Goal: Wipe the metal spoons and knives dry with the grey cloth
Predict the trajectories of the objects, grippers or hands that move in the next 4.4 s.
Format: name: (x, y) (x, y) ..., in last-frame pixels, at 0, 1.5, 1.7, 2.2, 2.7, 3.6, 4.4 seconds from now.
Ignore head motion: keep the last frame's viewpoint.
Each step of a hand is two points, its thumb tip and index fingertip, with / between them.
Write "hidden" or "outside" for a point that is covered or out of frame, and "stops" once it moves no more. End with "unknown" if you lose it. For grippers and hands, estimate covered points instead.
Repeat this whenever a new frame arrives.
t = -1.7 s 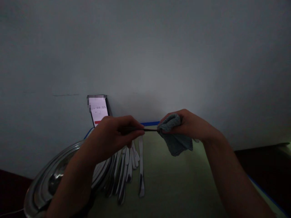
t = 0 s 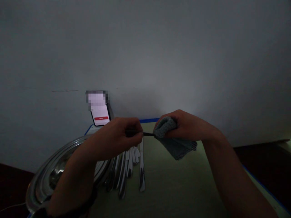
grey cloth: (174, 139) (174, 142) (173, 142) (176, 142) (170, 147) (177, 104) (188, 114)
large metal spoon: (153, 134) (152, 137) (151, 137) (154, 137) (154, 142) (163, 123) (169, 124)
left hand: (141, 135)/(139, 140) (141, 137)/(139, 142) (141, 137)/(139, 142) (141, 138)/(143, 142) (147, 137)/(139, 150) (155, 138)/(144, 150) (160, 157)/(151, 148)
right hand: (163, 136)/(157, 133) (160, 139)/(155, 136) (160, 139)/(155, 136) (164, 139)/(158, 136) (155, 146)/(155, 144) (188, 87)/(183, 91) (186, 91)/(187, 96)

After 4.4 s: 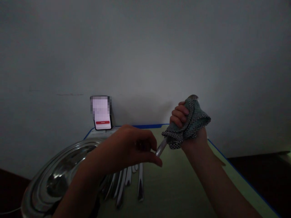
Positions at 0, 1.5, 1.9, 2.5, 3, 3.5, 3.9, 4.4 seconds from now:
grey cloth: (189, 123) (190, 112) (181, 110) (168, 122) (166, 119) (163, 121) (175, 133) (183, 120)
large metal spoon: (170, 132) (164, 130) (151, 120) (145, 130) (147, 130) (148, 134) (150, 127) (157, 126)
right hand: (186, 101)/(187, 106) (197, 94)/(192, 97) (180, 101)/(185, 92) (172, 111)/(168, 96) (169, 104)/(164, 104) (165, 107)/(161, 108) (168, 127)/(163, 127) (180, 107)/(173, 109)

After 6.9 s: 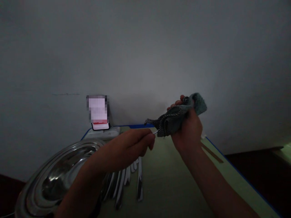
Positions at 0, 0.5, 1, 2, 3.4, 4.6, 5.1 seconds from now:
grey cloth: (177, 116) (171, 114) (160, 117) (164, 115) (175, 118) (184, 114) (166, 116)
large metal spoon: (160, 130) (157, 126) (157, 125) (157, 122) (144, 119) (146, 123) (126, 125)
left hand: (156, 137)/(151, 151) (156, 135)/(153, 147) (152, 131)/(151, 142) (149, 135)/(145, 143) (135, 132)/(124, 144) (129, 132)/(113, 150) (112, 129)/(111, 137)
right hand: (192, 99)/(184, 97) (182, 102)/(172, 101) (163, 109)/(158, 106) (171, 105)/(164, 104) (170, 107)/(167, 99) (186, 96)/(180, 90) (175, 98)/(163, 98)

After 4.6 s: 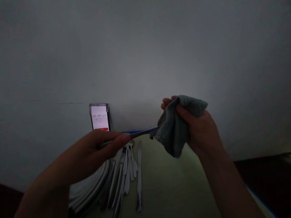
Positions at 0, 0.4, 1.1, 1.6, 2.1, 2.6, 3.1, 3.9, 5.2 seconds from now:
grey cloth: (177, 124) (161, 125) (164, 129) (173, 120) (177, 151) (165, 119) (174, 115) (150, 130) (145, 154)
large metal spoon: (142, 133) (123, 135) (129, 131) (141, 130) (146, 141) (143, 130) (141, 133) (150, 132) hidden
left hand: (127, 141)/(112, 159) (111, 139)/(111, 146) (120, 137)/(120, 148) (135, 140)/(131, 153) (131, 144)/(131, 151) (143, 134)/(130, 152) (127, 144)/(112, 160) (140, 140)/(133, 155) (137, 131)/(136, 133)
right hand: (179, 107)/(174, 101) (169, 108)/(159, 108) (162, 113)/(157, 118) (176, 105)/(167, 110) (169, 147)/(166, 147) (174, 106)/(167, 107) (180, 104)/(172, 102) (157, 119)/(153, 118) (139, 142)/(134, 143)

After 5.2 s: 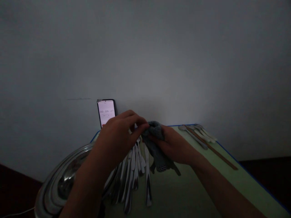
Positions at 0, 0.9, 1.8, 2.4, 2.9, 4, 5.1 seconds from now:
grey cloth: (158, 147) (180, 162) (180, 162) (180, 162) (180, 162) (180, 162) (170, 147)
large metal spoon: hidden (175, 135) (196, 134) (197, 136) stops
left hand: (149, 125)/(146, 126) (158, 116)/(157, 118) (173, 155)/(169, 158) (155, 150)/(150, 150) (148, 156)/(146, 157) (144, 150)/(146, 147) (147, 163)/(150, 150)
right hand: (150, 136)/(144, 137) (184, 147)/(170, 140) (196, 133)/(190, 130) (183, 137)/(183, 130) (163, 146)/(161, 137) (160, 144)/(158, 136) (166, 145)/(166, 137)

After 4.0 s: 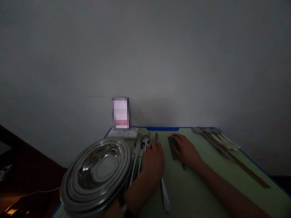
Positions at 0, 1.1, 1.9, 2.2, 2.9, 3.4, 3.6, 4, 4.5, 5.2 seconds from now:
grey cloth: (176, 150) (177, 145) (189, 132) (185, 139) (178, 143) (183, 139) (184, 138) (187, 144) (184, 147) (182, 145)
small metal spoon: hidden (160, 152) (171, 143) (168, 141) (169, 141) (173, 143) (174, 148) (175, 148) (176, 150) (179, 155)
left hand: (156, 150)/(158, 147) (159, 163)/(162, 150) (172, 149)/(172, 147) (167, 147)/(168, 145) (168, 148)/(168, 144) (171, 153)/(173, 147) (174, 160)/(181, 161) (175, 162)/(182, 163) (176, 166)/(184, 169) (177, 169)/(185, 170)
right hand: (172, 144)/(170, 137) (179, 146)/(179, 138) (193, 131)/(191, 128) (188, 134)/(186, 128) (189, 137)/(185, 133) (190, 136)/(191, 128) (193, 132)/(190, 131) (191, 134)/(187, 136) (186, 137)/(184, 137) (181, 144)/(178, 136)

